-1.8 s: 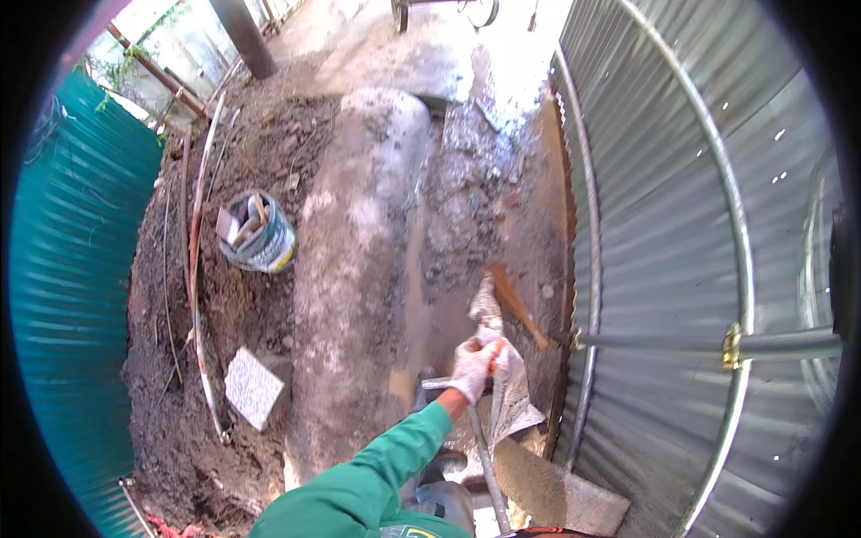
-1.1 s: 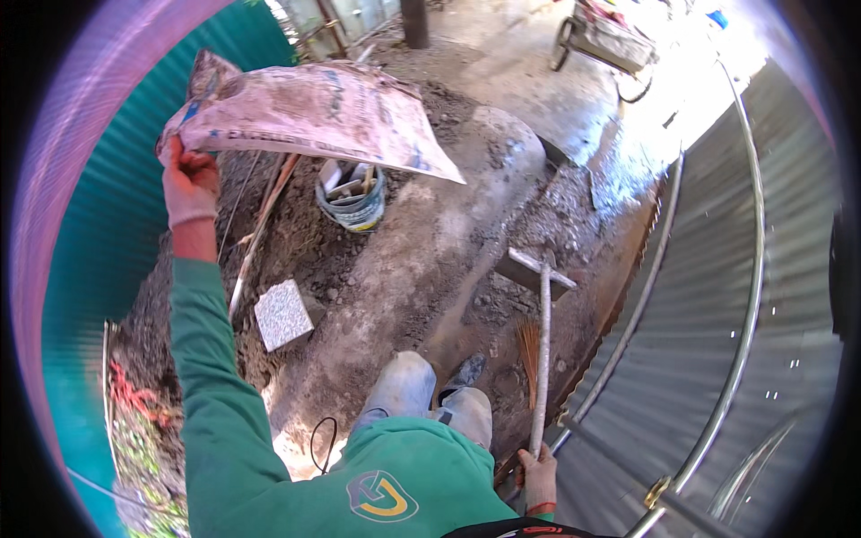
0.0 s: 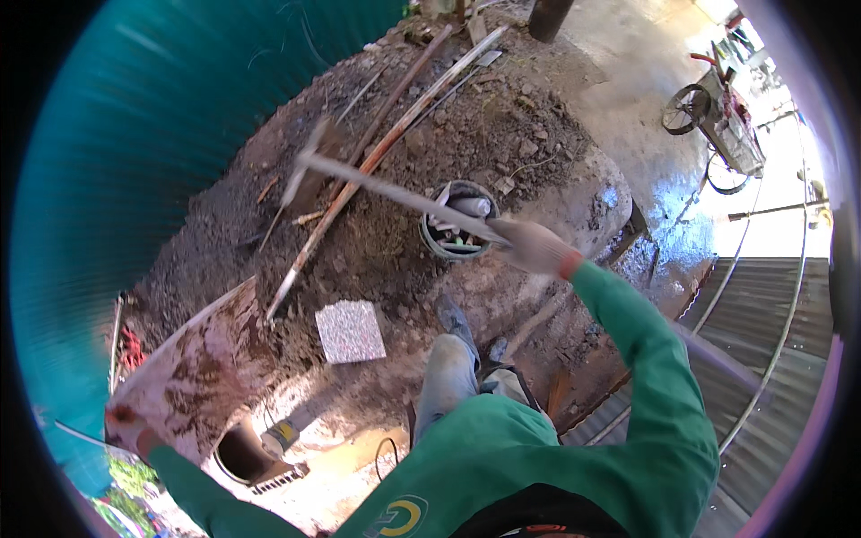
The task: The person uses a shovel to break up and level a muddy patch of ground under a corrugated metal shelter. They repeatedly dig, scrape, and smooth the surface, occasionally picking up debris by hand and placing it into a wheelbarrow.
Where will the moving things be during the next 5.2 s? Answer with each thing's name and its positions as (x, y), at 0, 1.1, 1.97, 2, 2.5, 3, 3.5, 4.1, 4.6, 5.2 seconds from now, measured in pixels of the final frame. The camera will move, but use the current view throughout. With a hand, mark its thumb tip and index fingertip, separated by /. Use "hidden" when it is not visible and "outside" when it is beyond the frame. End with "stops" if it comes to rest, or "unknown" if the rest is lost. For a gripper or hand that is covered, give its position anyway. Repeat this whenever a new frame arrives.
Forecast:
empty printed cement sack: (195, 370) (278, 166) (740, 47) (691, 32) (728, 103) (743, 116) (776, 97) (746, 116) stops
long-handled T-shaped scraper: (410, 200) (287, 196) stops
left hand: (111, 407)/(106, 404) (149, 102)/(155, 104) outside/(725, 3) outside/(726, 5) (703, 66)/(706, 77) (740, 90)/(741, 98) (772, 79)/(772, 85) (732, 83)/(735, 81) (740, 127)/(741, 131) (724, 133)/(722, 136)
right hand: (499, 248)/(491, 229) (648, 386)/(645, 384) (653, 89)/(667, 104) (657, 87)/(670, 103) (737, 88)/(730, 82) (752, 105)/(745, 103) (743, 155)/(741, 163) (640, 51)/(634, 49) (654, 80)/(649, 84) (675, 159)/(667, 163)

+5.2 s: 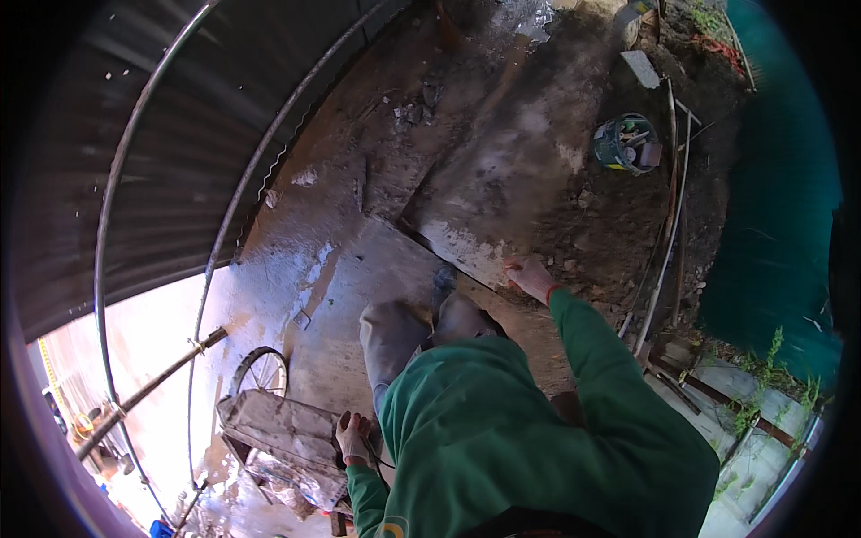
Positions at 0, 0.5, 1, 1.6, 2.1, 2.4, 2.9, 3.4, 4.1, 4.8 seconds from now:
round muddy lid: hidden hidden hidden (464, 11) (464, 11) (464, 11) (461, 25) (491, 9) outside outside
long dark wooden slat: hidden hidden hidden hidden hidden hidden outside outside (473, 2) outside
left hand: (354, 417)/(349, 412) (278, 311)/(275, 306) (287, 138)/(284, 137) (372, 55)/(366, 63) (411, 16)/(405, 21) outside outside (449, 2)/(440, 6) (488, 7)/(481, 13) outside
right hand: (507, 272)/(506, 265) (492, 265)/(491, 265) (461, 219)/(458, 222) (550, 25)/(552, 29) (515, 1)/(515, 5) (482, 12)/(485, 15) (471, 25)/(475, 28) (500, 13)/(503, 15) outside outside

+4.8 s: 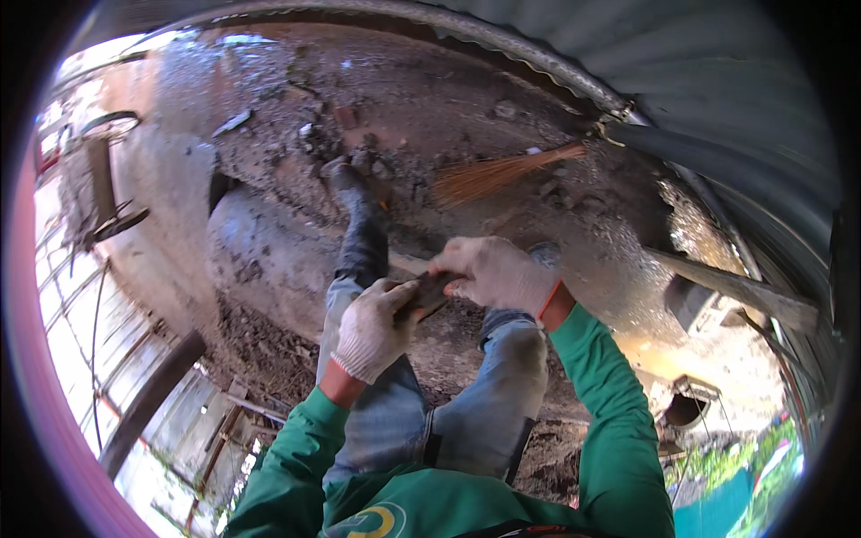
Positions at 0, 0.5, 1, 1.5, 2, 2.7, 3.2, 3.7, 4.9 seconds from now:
round muddy lid: (429, 296) (408, 271) (410, 296) (408, 295) (411, 299) (204, 346) (104, 357) (48, 320) (60, 263)
long dark wooden slat: (437, 284) (447, 251) (458, 250) (466, 234) (466, 235) (206, 229) (81, 290) (34, 265) hidden
brown stick hand broom: (509, 169) (505, 179) (365, 107) (573, 64) (582, 85) stops
left hand: (413, 311)/(415, 286) (385, 320)/(387, 298) (396, 319)/(395, 301) (398, 320)/(396, 302) (399, 319)/(397, 297) (214, 366)/(226, 353) (123, 378)/(125, 374) (59, 339)/(62, 334) (62, 269)/(65, 269)
right hand: (451, 290)/(442, 275) (516, 171)/(506, 153) (407, 104)/(411, 98) (614, 91)/(617, 88) (621, 113)/(628, 99) (583, 340)/(594, 339) (339, 196)/(356, 188) (112, 115)/(125, 112) unknown

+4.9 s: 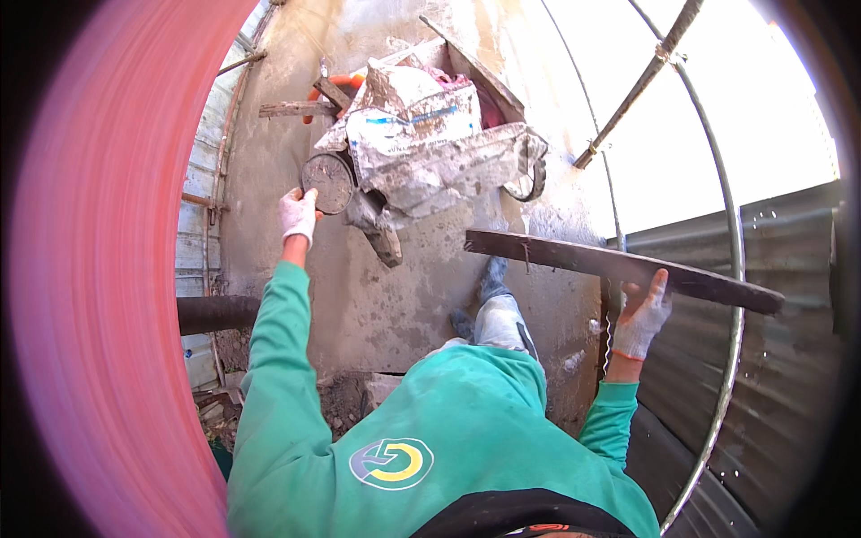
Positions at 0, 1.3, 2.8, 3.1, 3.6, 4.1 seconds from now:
long dark wooden slat: (619, 266) (438, 75) hidden hidden hidden hidden
left hand: (315, 188)/(313, 189) (339, 310)/(333, 317) (523, 246)/(522, 241) (592, 284)/(590, 283) (638, 411)/(637, 410) (591, 495)/(591, 490)
right hand: (665, 270)/(655, 271) (445, 90)/(448, 93) (503, 470)/(498, 465) (439, 423)/(437, 420) (468, 418)/(467, 418) (450, 520)/(452, 518)

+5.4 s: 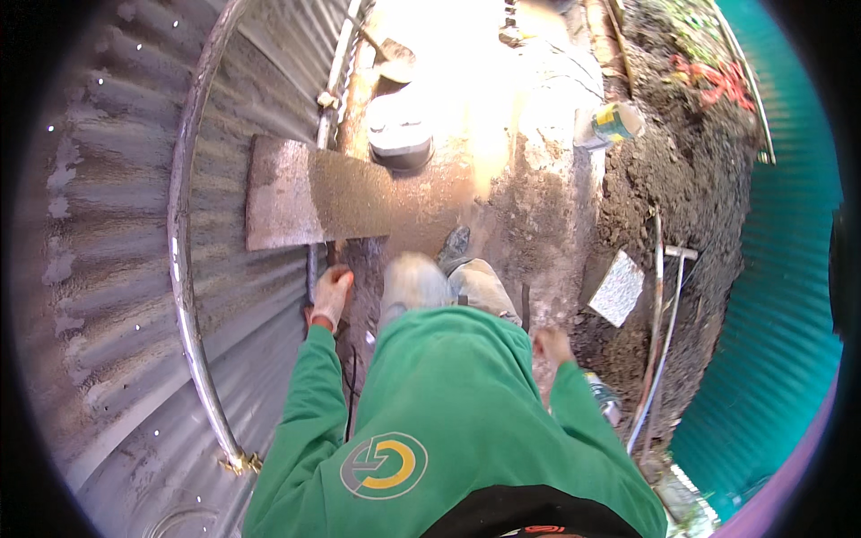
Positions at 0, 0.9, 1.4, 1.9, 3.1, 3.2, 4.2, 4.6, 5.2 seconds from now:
metal-handled shovel: (377, 47) (377, 47) (359, 31) (388, 13) (436, 5) (437, 4) hidden hidden (423, 230)
square white plastic pail: (401, 134) (401, 134) (401, 134) (401, 134) (402, 110) (404, 109) (552, 243) (572, 295) (596, 341)
left hand: (348, 275)/(346, 267) (388, 141)/(387, 149) (539, 98)/(543, 111) (501, 102)/(503, 110) (415, 106)/(417, 112) (413, 102)/(415, 107) (589, 265)/(584, 257) (614, 323)/(610, 319) (631, 357)/(628, 357)
right hand: (539, 334)/(536, 335) (403, 5)/(387, 6) (331, 13)/(330, 13) outside outside outside (401, 34)/(394, 29) (361, 106)/(347, 103) (415, 182)/(398, 158)

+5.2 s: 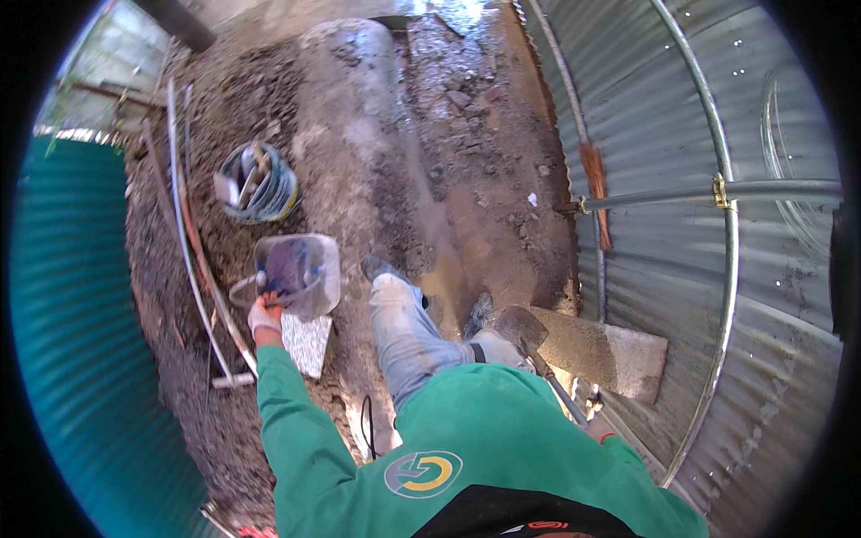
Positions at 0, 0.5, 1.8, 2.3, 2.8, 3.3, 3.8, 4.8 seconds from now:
metal-handled shovel: (549, 377) (543, 346) (581, 191) (551, 82) outside outside outside outside
square white plastic pail: (296, 276) (303, 261) (298, 252) stops
left hand: (257, 295)/(261, 293) (287, 297)/(274, 301) (361, 199)/(359, 203) outside outside outside outside outside
right hand: (575, 426)/(583, 431) (553, 403)/(558, 410) (595, 246)/(595, 249) (557, 98)/(557, 97) outside outside outside outside

